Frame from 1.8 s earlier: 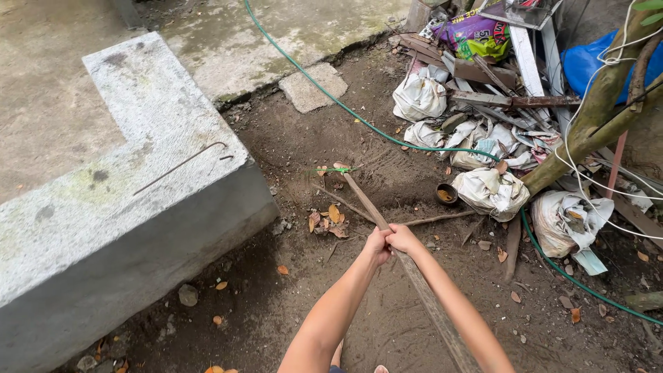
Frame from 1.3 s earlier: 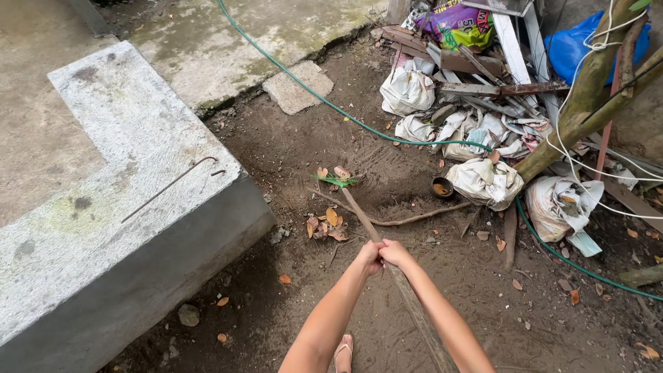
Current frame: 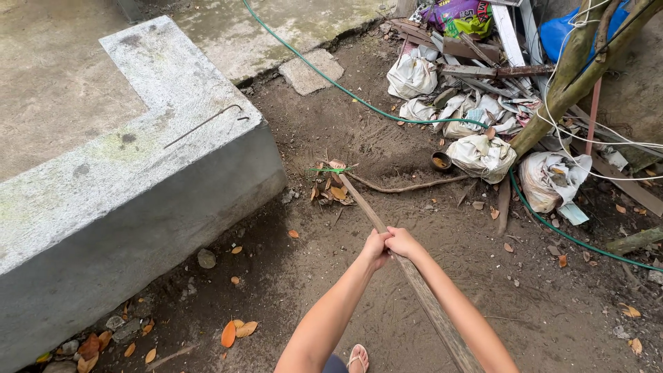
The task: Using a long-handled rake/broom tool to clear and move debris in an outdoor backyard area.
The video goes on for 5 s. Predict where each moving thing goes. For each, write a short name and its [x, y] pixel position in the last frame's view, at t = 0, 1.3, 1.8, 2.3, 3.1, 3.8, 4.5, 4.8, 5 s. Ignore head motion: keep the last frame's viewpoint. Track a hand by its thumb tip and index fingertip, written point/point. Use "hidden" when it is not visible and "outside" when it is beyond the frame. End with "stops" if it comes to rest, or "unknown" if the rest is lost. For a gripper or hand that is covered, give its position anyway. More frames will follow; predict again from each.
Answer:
long wooden-handled rake with green head: [380, 227] [337, 302] [347, 305] [344, 235] [333, 269] outside [317, 296] [310, 256] [308, 249]
small pile of dry leaves: [331, 191] [317, 224] [310, 245] [310, 245] [310, 245] [308, 272] [308, 256] stops
left hand: [393, 232]/[388, 226] [349, 310]/[354, 312] [360, 318]/[364, 318] [349, 242]/[349, 237] [341, 278]/[342, 280] outside [316, 311]/[317, 303] [307, 265]/[310, 259] [307, 257]/[307, 255]
right hand: [386, 242]/[377, 232] [339, 323]/[336, 316] [347, 327]/[354, 299] [344, 247]/[349, 234] [334, 288]/[339, 273] outside [320, 307]/[329, 290] [315, 266]/[325, 254] [315, 261]/[322, 249]

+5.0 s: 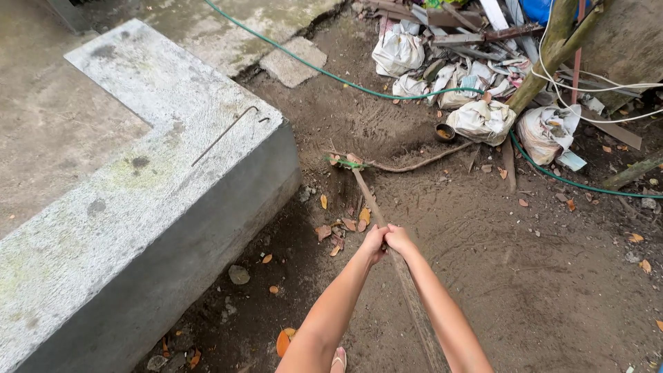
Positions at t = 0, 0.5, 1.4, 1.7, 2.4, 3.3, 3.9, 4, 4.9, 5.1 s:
long wooden-handled rake with green head: [380, 222] [379, 266] [384, 279] [384, 245] [375, 326] [337, 294] [339, 307] [342, 319] outside outside
small pile of dry leaves: [342, 228] [342, 228] [342, 228] [342, 228] [342, 228] [342, 228] [342, 228] [342, 228] outside outside
left hand: [391, 226]/[388, 226] [380, 275]/[376, 258] [393, 304]/[400, 298] [392, 272]/[399, 266] [383, 361]/[393, 353] [345, 323]/[350, 311] [340, 340]/[351, 320] [341, 357]/[353, 333] outside outside
right hand: [385, 233]/[386, 221] [377, 281]/[382, 267] [389, 320]/[389, 307] [388, 278]/[389, 273] [378, 370]/[385, 350] [339, 327]/[343, 314] [340, 337]/[345, 323] [343, 352]/[350, 339] outside outside

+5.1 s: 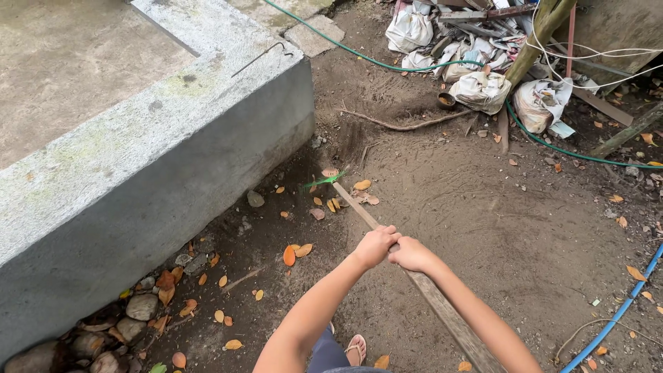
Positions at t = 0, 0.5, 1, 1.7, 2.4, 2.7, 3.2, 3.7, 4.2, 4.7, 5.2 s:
long wooden-handled rake with green head: [375, 225] [384, 208] [379, 223] [318, 290] [253, 276] [262, 236] [275, 233] [254, 297] [237, 316] [263, 238] [278, 238]
small pile of dry leaves: [347, 200] [350, 180] [344, 189] [287, 247] stops
left hand: [394, 247]/[397, 241] [393, 228]/[398, 221] [387, 256]/[393, 240] [329, 328]/[329, 313] [272, 302]/[277, 294] [271, 256]/[276, 243] [282, 251]/[286, 238] [270, 331]/[270, 313] [259, 343]/[260, 330] [276, 259]/[281, 249] [290, 259]/[295, 247]
right hand: [391, 260]/[398, 259] [388, 235]/[389, 236] [384, 256]/[383, 256] [320, 333]/[323, 324] [266, 317]/[273, 305] [268, 263]/[277, 261] [278, 259]/[284, 255] [268, 336]/[274, 333] [251, 358]/[261, 353] [270, 268]/[278, 264] [285, 268]/[294, 261]

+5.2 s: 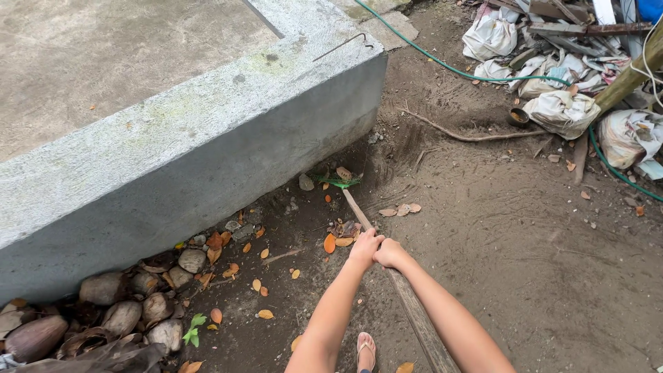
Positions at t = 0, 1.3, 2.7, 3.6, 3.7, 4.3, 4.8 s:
long wooden-handled rake with green head: [369, 227] outside [453, 300] outside outside [363, 287] [372, 304]
small pile of dry leaves: [342, 231] [364, 366] [341, 261] stops
left hand: [379, 250]/[386, 239] outside [462, 333]/[465, 330] outside outside [377, 314]/[382, 303] [394, 338]/[394, 326]
right hand: [373, 257]/[381, 252] outside [449, 336]/[449, 329] outside outside [373, 323]/[376, 318] [390, 339]/[392, 337]

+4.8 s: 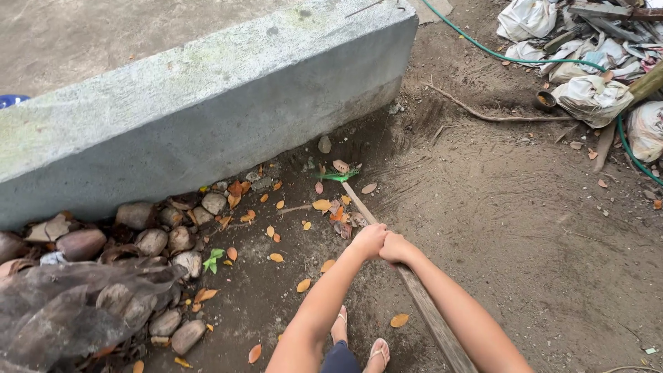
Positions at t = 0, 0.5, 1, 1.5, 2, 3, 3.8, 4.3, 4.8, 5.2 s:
long wooden-handled rake with green head: [372, 221] [408, 258] [422, 273] [407, 262] [303, 213] [267, 194] [271, 199] [278, 208] [278, 209] [292, 212]
small pile of dry leaves: [338, 213] [348, 236] [333, 208] stops
left hand: [387, 249]/[389, 239] [429, 280]/[433, 278] [432, 293]/[433, 290] [431, 291]/[433, 287] [326, 231]/[327, 227] [287, 210]/[290, 200] [296, 203]/[294, 197] [299, 210]/[300, 202] [305, 205]/[305, 197] [284, 209]/[279, 203]
right hand: [384, 251]/[386, 252] [435, 296]/[434, 291] [429, 309]/[428, 305] [428, 309]/[427, 297] [325, 243]/[327, 230] [288, 212]/[288, 208] [303, 210]/[300, 201] [305, 217]/[301, 213] [317, 213]/[311, 210] [304, 222]/[306, 213]

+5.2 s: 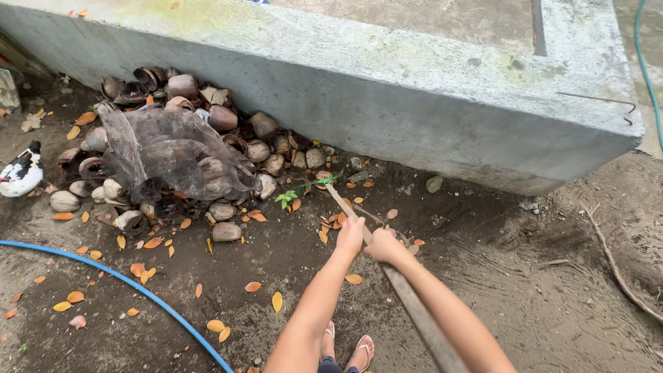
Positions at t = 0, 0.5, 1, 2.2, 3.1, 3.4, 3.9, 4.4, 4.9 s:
long wooden-handled rake with green head: [367, 234] [378, 255] [385, 211] [404, 210] [400, 212] [381, 207] [384, 224] [361, 212] [332, 206]
left hand: [363, 226]/[363, 218] [377, 250]/[381, 250] [388, 227]/[396, 221] [402, 234]/[409, 213] [418, 232]/[423, 229] [388, 223]/[396, 215] [396, 246]/[403, 242] [382, 226]/[387, 227] [344, 224]/[345, 212]
right hand: [369, 250]/[376, 244] [382, 276]/[387, 268] [386, 230]/[390, 227] [402, 226]/[405, 228] [415, 247]/[418, 238] [387, 229]/[390, 227] [397, 253]/[394, 246] [385, 245]/[387, 232] [340, 229]/[344, 221]

